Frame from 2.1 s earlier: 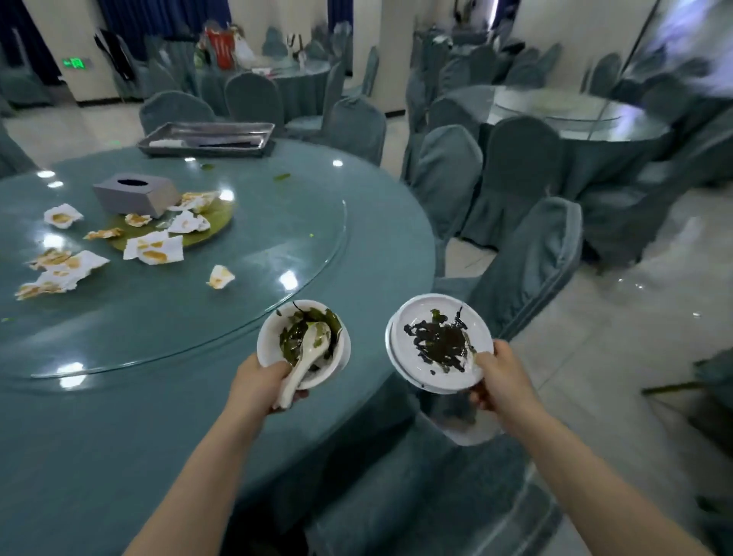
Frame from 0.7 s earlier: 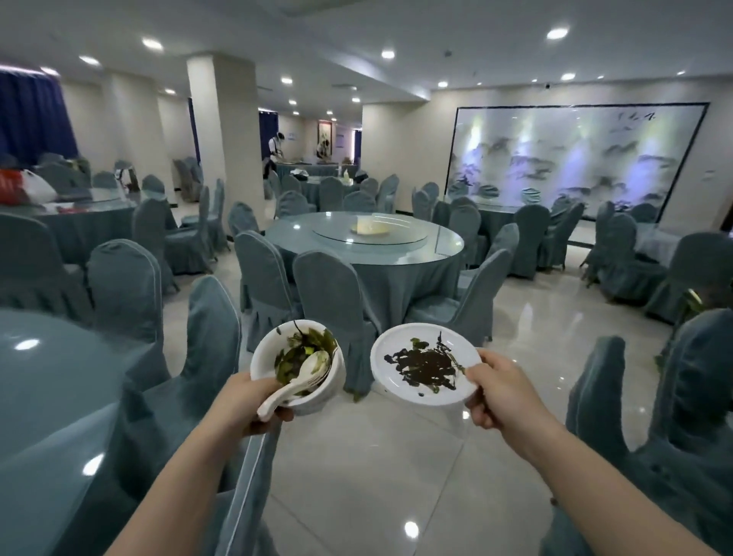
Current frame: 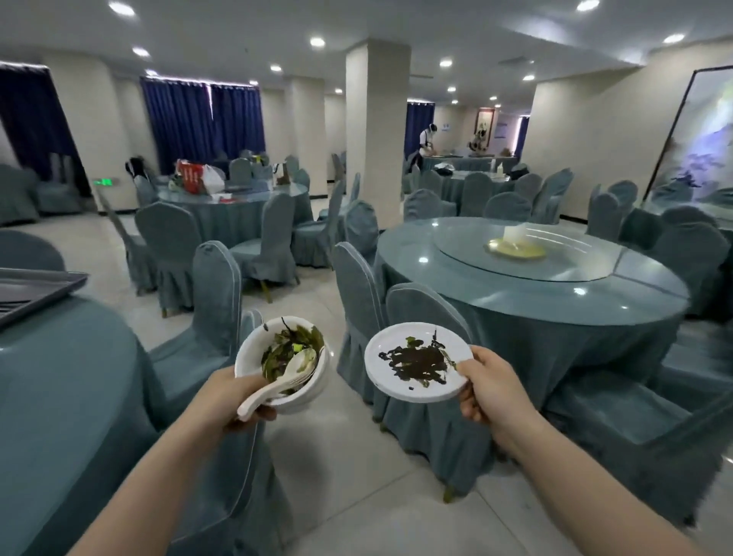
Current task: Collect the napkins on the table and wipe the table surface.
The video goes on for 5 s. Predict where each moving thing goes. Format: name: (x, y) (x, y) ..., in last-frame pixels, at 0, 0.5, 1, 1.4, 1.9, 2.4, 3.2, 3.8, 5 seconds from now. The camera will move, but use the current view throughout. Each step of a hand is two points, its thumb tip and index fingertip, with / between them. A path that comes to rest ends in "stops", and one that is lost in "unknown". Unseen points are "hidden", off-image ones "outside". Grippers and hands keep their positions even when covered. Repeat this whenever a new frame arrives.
white bowls with leftovers and spoon: (283, 361) (297, 274) (255, 250) (232, 227) (200, 217) (138, 218) (47, 241) outside outside
small white plates with dark sauce: (419, 361) (375, 253) (311, 229) (281, 215) (240, 204) (177, 204) (60, 232) outside outside
left hand: (268, 390)/(272, 391) (294, 286)/(293, 287) (259, 258)/(257, 259) (237, 232)/(233, 235) (203, 220)/(200, 222) (142, 221)/(140, 222) (61, 243)/(58, 245) outside outside
right hand: (461, 370)/(446, 356) (397, 256)/(388, 250) (326, 232)/(320, 230) (295, 218)/(288, 215) (250, 205)/(245, 202) (187, 202)/(181, 201) (66, 221)/(58, 222) outside outside

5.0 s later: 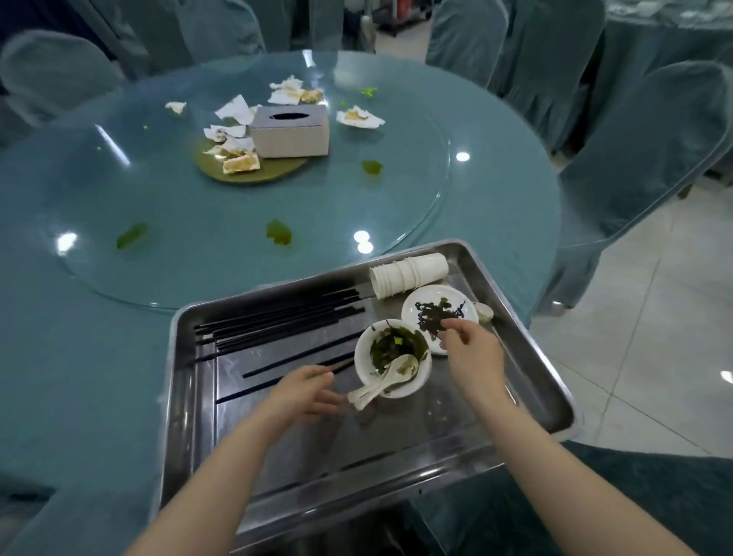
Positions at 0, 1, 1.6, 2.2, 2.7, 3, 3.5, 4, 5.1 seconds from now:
glass turntable with gold center: (254, 158) (254, 158) (254, 158) (254, 158) (252, 149) (252, 149) (243, 147) (238, 145) (232, 143)
left hand: (332, 372)/(333, 371) outside (20, 339)/(27, 325) (38, 259)/(52, 249) (44, 243)/(62, 237) (73, 247)/(82, 233) (101, 273)/(115, 257) (103, 292)/(124, 271) (107, 266)/(112, 240)
right hand: (451, 331)/(441, 320) (172, 329)/(167, 318) (169, 274)/(159, 265) (140, 265)/(155, 255) (128, 284)/(142, 263) (139, 283)/(155, 267) (104, 247)/(109, 245) (129, 253)/(140, 244) (132, 251)/(146, 238)

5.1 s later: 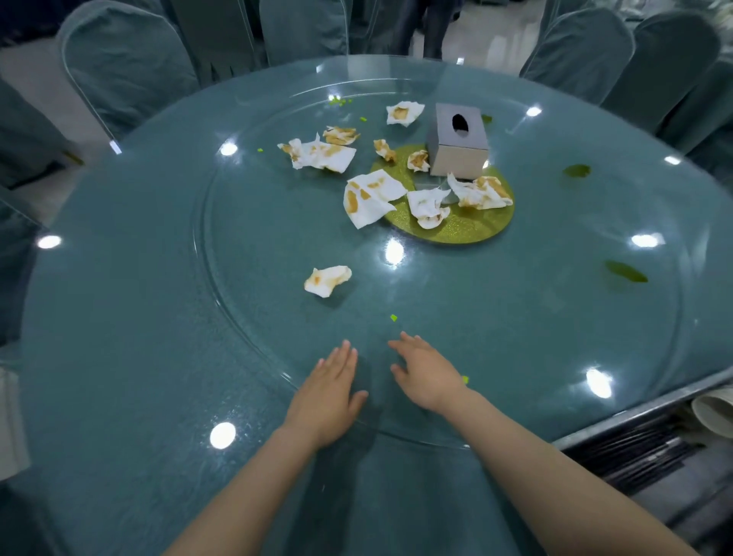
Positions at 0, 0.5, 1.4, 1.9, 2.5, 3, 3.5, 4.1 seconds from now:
small folded stained napkin: (328, 280) (328, 280) (412, 315) (358, 304) hidden hidden hidden hidden
large stained white napkin: (317, 155) (317, 155) (317, 155) (386, 189) (394, 193) (375, 206) (378, 185) (378, 181)
crumpled orange-stained napkin: (340, 135) (340, 135) (340, 135) (340, 135) (340, 135) (367, 206) hidden hidden
small twisted stained napkin: (385, 150) (385, 150) (385, 150) (385, 150) (385, 150) (385, 150) (375, 202) hidden
small crumpled stained napkin: (419, 161) (419, 161) (419, 161) (419, 161) (419, 161) (419, 161) (419, 161) (350, 159)
left hand: (363, 384)/(352, 342) (347, 368)/(336, 328) (308, 302)/(293, 270) (292, 262)/(279, 236) (285, 276)/(253, 253) (319, 298)/(298, 270) (319, 292)/(303, 273) (304, 279)/(294, 260)
right hand: (393, 363)/(390, 336) (394, 355)/(396, 320) (415, 318)/(409, 309) (352, 296)/(367, 250) (394, 292)/(401, 291) (353, 276)/(369, 251) (391, 224)/(395, 202) (392, 205)/(401, 192)

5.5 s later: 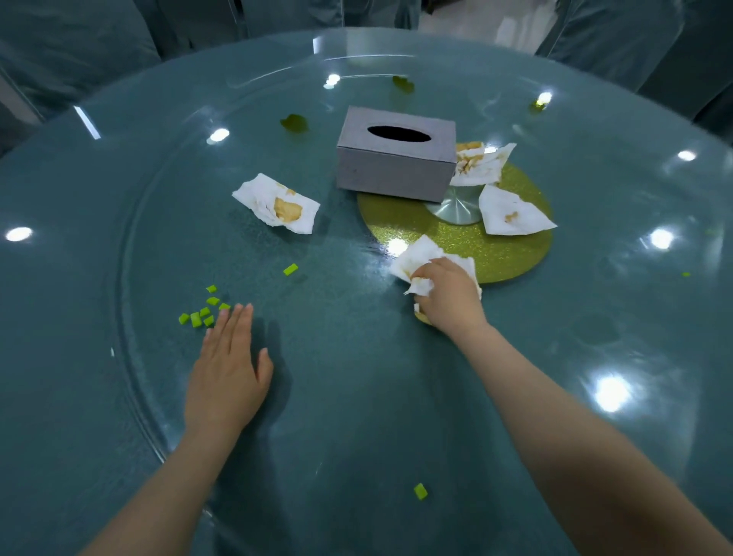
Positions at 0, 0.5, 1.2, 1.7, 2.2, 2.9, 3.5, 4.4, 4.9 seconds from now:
glass turntable with gold center: (456, 207) (461, 210) (469, 212) (472, 221) (472, 221) (494, 226) (481, 216) (486, 218) (492, 224)
large stained white napkin: (435, 281) (458, 350) (429, 365) (478, 499) (475, 508) (529, 478) (461, 370) (539, 475) (560, 488)
flat napkin with orange streak: (419, 259) (446, 341) hidden hidden hidden hidden hidden hidden hidden
white napkin with orange spots: (462, 273) (499, 355) hidden hidden hidden hidden hidden hidden hidden
white napkin with round stain: (276, 203) (276, 203) (276, 203) (276, 203) (276, 203) (276, 203) (416, 378) hidden hidden
left hand: (261, 350)/(242, 312) (328, 405)/(306, 366) (266, 408)/(233, 364) (302, 443)/(275, 401) (322, 492)/(306, 436) (341, 502)/(342, 466) (296, 439)/(258, 387) (407, 537)/(362, 467) outside/(464, 531)
right hand: (417, 298)/(413, 280) (450, 374)/(438, 360) (413, 368)/(403, 354) (459, 498)/(452, 518) (420, 507)/(431, 452) (515, 485)/(501, 438) (458, 357)/(454, 334) (534, 487)/(517, 452) (565, 503)/(544, 465)

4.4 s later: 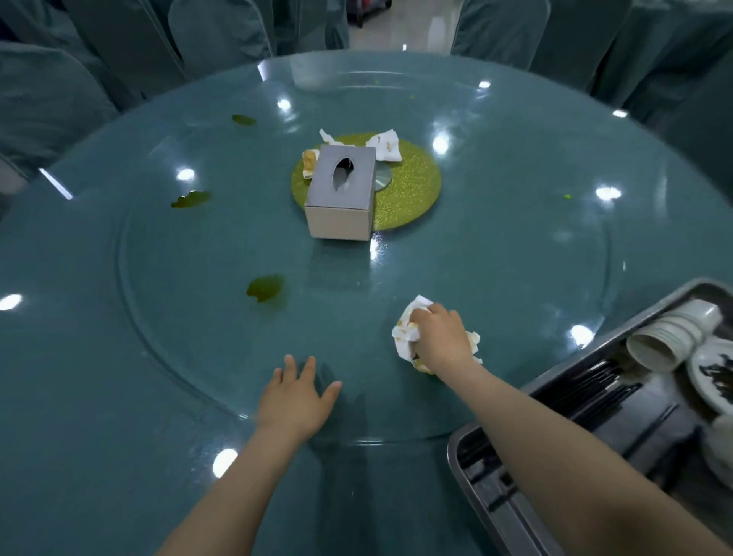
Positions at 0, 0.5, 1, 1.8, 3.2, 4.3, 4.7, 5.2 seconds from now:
large stained white napkin: (426, 335) (429, 331) (414, 329) (396, 315) (348, 195) (329, 253) (372, 278) (625, 417)
lightly stained white napkin: (385, 146) (385, 146) (385, 146) (385, 146) (385, 146) (304, 236) hidden hidden
creased stained white napkin: (330, 139) (330, 139) (330, 139) (330, 139) (341, 169) hidden hidden hidden
folded orange-stained napkin: (310, 163) (310, 163) (310, 163) (310, 163) (317, 177) hidden hidden hidden
left hand: (336, 378)/(308, 352) (385, 393)/(375, 372) (294, 386)/(268, 352) (303, 337)/(301, 310) (231, 223)/(217, 202) (204, 295)/(214, 287) (263, 339)/(270, 331) (507, 431)/(513, 426)
right hand: (422, 341)/(413, 326) (431, 337)/(420, 321) (418, 333)/(409, 322) (396, 325)/(391, 311) (343, 205)/(343, 187) (329, 265)/(319, 246) (375, 288)/(363, 265) (623, 435)/(617, 392)

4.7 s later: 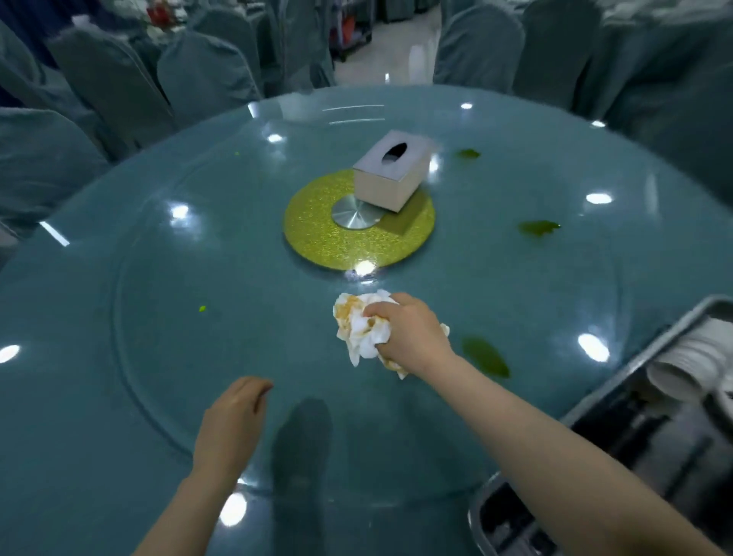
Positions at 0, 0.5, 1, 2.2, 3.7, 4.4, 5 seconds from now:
gray tissue box: (393, 169) (393, 169) (393, 169) (393, 169) (361, 181) (326, 347) (302, 454)
large stained white napkin: (372, 329) (662, 473) outside (685, 497) stops
left hand: (260, 403)/(268, 393) (536, 499)/(542, 491) (496, 451)/(492, 420) (377, 399)/(376, 386) (286, 255)/(274, 233) (271, 352)/(256, 323) (309, 448)/(265, 398)
right hand: (377, 339)/(362, 314) (667, 496)/(653, 444) (660, 534)/(676, 480) (448, 362)/(443, 339) (364, 199)/(363, 177) (329, 396)/(335, 360) (321, 413)/(326, 398)

